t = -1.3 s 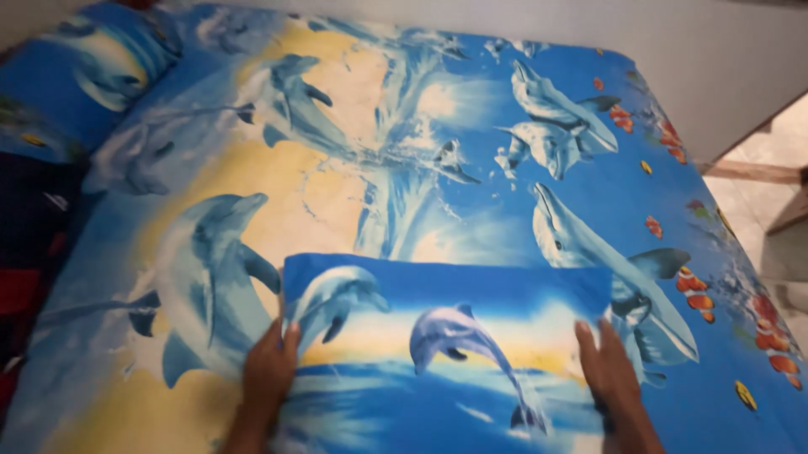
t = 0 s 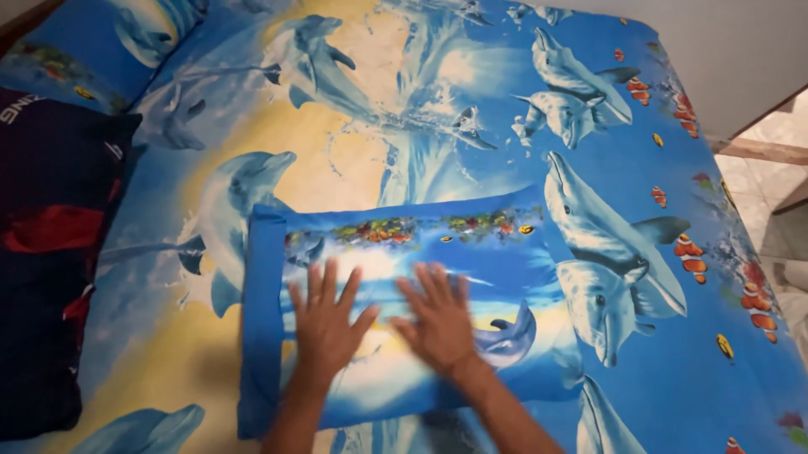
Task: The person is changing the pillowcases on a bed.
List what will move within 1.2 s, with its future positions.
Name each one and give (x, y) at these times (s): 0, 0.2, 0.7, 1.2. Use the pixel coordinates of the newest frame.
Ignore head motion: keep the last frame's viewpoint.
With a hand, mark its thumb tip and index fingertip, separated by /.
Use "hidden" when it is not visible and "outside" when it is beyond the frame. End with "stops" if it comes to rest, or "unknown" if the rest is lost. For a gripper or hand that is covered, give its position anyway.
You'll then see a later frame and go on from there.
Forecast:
blue dolphin-print pillow: (410, 313) (410, 313) (407, 314) (334, 286)
left hand: (372, 308)/(356, 270) (376, 320)/(357, 280) (373, 350)/(332, 328) (274, 292)/(310, 277)
right hand: (410, 316)/(419, 273) (562, 341)/(563, 314) (539, 277)/(559, 286) (449, 452)/(446, 435)

